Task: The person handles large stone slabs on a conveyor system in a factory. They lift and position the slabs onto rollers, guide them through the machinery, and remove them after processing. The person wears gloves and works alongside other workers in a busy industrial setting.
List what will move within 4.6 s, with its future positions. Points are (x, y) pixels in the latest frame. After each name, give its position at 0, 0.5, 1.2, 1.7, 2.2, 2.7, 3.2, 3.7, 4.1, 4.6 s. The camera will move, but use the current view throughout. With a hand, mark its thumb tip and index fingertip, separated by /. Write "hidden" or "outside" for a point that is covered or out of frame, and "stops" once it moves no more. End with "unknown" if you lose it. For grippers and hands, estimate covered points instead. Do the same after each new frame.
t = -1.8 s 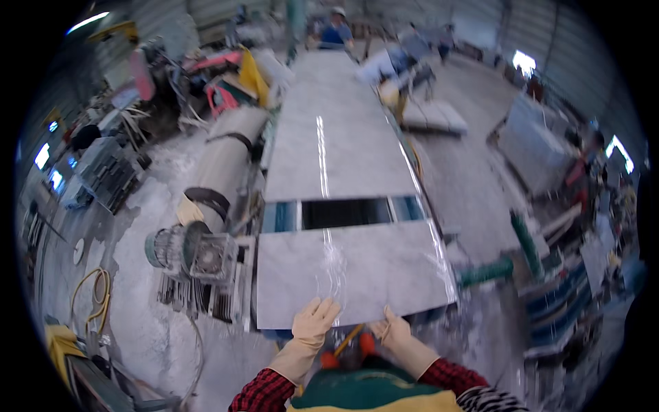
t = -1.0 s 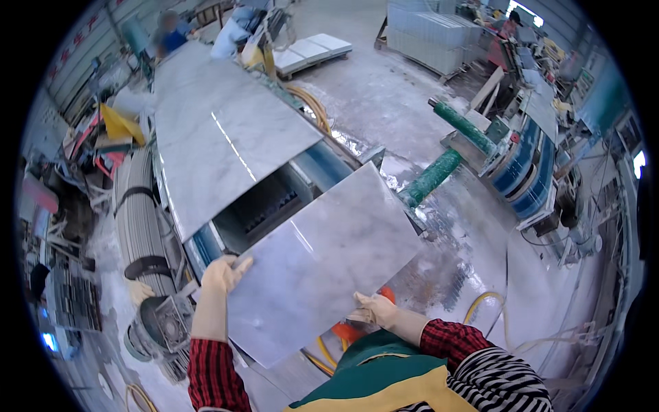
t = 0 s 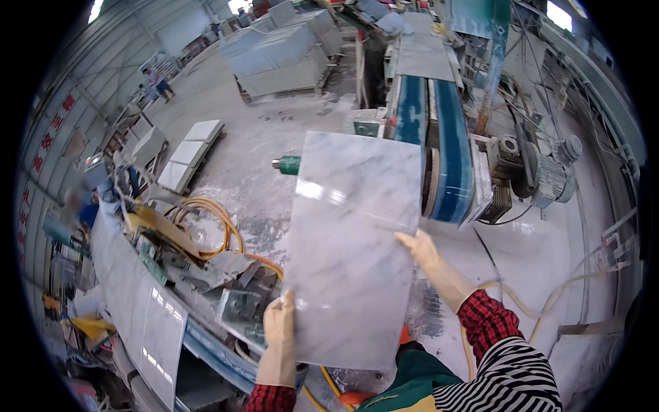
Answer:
grey-white marble slab: (352, 247) (417, 220) (415, 206) (424, 142) (419, 105) (419, 98) (421, 90) (423, 88) (422, 88) (420, 103)
left hand: (290, 291)/(293, 305) (350, 259)/(347, 273) (360, 233)/(364, 249) (376, 176)/(372, 189) (410, 217)/(411, 195) (414, 194)/(417, 175) (416, 169)/(420, 152) (417, 161)/(421, 145) (424, 161)/(427, 149) (230, 321)/(220, 309)
right hand: (394, 234)/(393, 231) (452, 223)/(453, 213) (461, 282)/(464, 291) (463, 216)/(461, 228) (437, 224)/(441, 206) (435, 192)/(438, 179) (439, 171)/(440, 154) (440, 166)/(440, 149) (449, 163)/(457, 151) (478, 279)/(480, 281)

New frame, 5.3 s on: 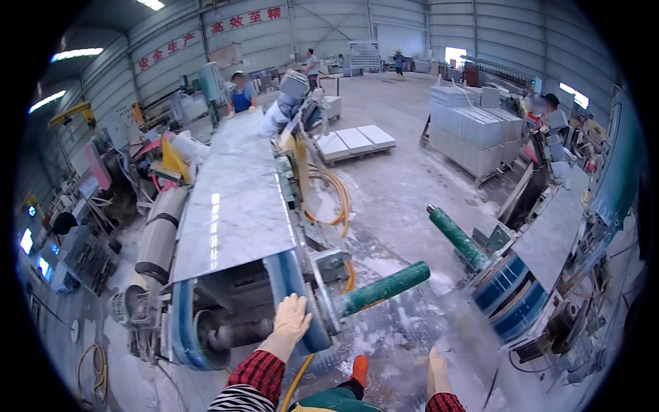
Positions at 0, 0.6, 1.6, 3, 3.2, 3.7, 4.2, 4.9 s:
left hand: (312, 315)/(305, 300) (272, 326)/(271, 313) (207, 317)/(201, 304) (211, 306)/(202, 291) stops
right hand: (438, 345)/(422, 359) (426, 367)/(415, 374) (306, 273)/(308, 265) (296, 268)/(296, 255) (297, 266)/(295, 254) (297, 267)/(294, 255) (299, 268)/(295, 257) (301, 270)/(298, 261)

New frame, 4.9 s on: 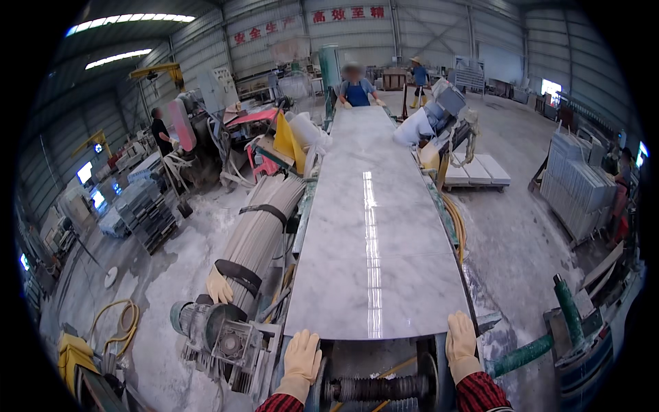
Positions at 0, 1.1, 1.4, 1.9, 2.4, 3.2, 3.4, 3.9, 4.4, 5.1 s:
left hand: (321, 353)/(317, 335) (320, 357)/(314, 340) (319, 358)/(314, 340) (319, 359)/(314, 341) (320, 362)/(315, 344) (318, 364)/(312, 347) (319, 366)/(313, 349) (318, 368)/(313, 351) stops
right hand: (451, 331)/(452, 320) (450, 333)/(451, 323) (450, 335)/(451, 323) (451, 337)/(452, 324) (453, 339)/(454, 328) (453, 340)/(454, 329) (453, 342)/(455, 332) (453, 344)/(454, 333) stops

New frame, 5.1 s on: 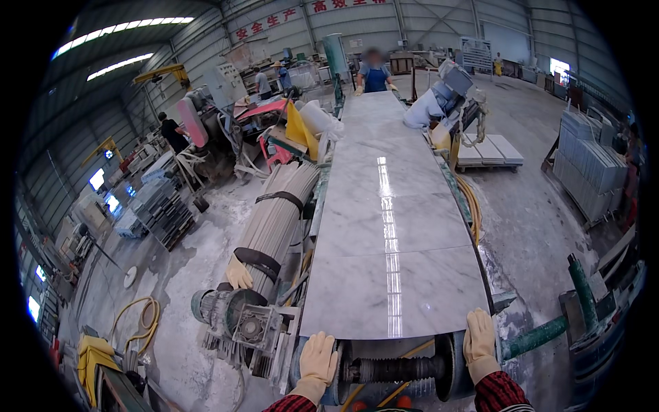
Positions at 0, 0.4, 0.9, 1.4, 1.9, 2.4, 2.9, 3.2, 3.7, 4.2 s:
right hand: (470, 327)/(471, 316) (470, 329)/(471, 317) (470, 330)/(472, 320) (471, 332)/(472, 322) (472, 335)/(473, 322) (471, 336)/(472, 322) (471, 336)/(473, 323) (471, 338)/(474, 324) stops

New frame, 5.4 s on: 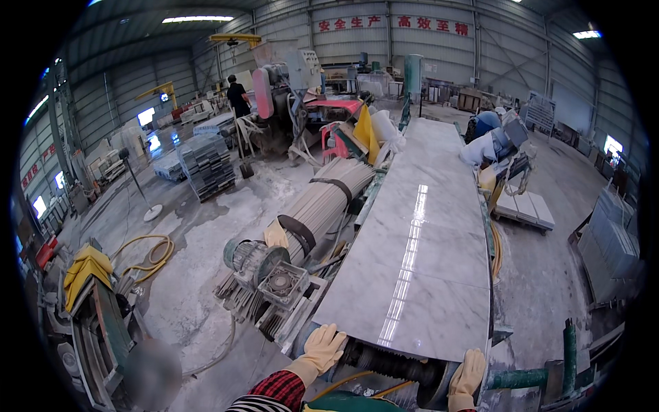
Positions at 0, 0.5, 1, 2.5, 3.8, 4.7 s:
grey-white marble slab: (406, 311) (406, 311) (406, 311) (406, 311) (391, 363) (412, 362)
left hand: (341, 353)/(345, 334) (341, 355)/(344, 336) (340, 357)/(344, 339) (337, 360)/(339, 344) (347, 393)/(365, 379) (372, 316)/(358, 308)
right hand: (464, 364)/(471, 352) (465, 366)/(471, 354) (465, 369)/(472, 356) (462, 373)/(470, 360) (395, 401)/(385, 401) (387, 408)/(391, 400)

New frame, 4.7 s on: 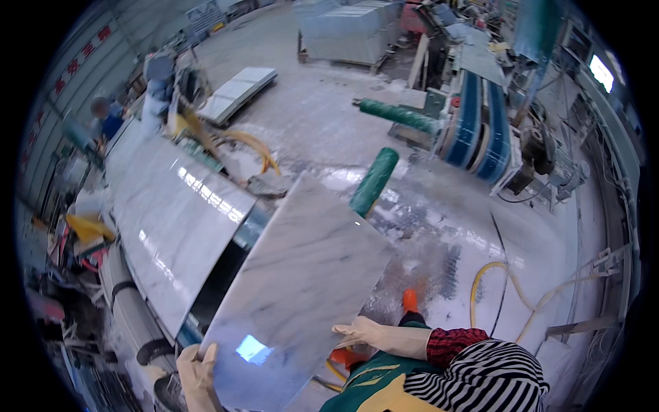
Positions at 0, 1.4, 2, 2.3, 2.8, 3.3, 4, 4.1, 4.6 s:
grey-white marble slab: (297, 294) (468, 182) (481, 145) (480, 132) (486, 109) (487, 101) (486, 84) stops
left hand: (213, 347)/(205, 353) (419, 184)/(405, 203) (434, 145)/(432, 158) (437, 131)/(428, 139) (464, 162)/(467, 146) (466, 156)/(471, 143) (469, 124)/(474, 115) stops
right hand: (335, 339)/(332, 328) (483, 256)/(473, 265) (501, 208)/(493, 221) (497, 191)/(489, 201) (498, 171)/(502, 174) (484, 159)/(487, 147) (486, 128)/(487, 120) stops

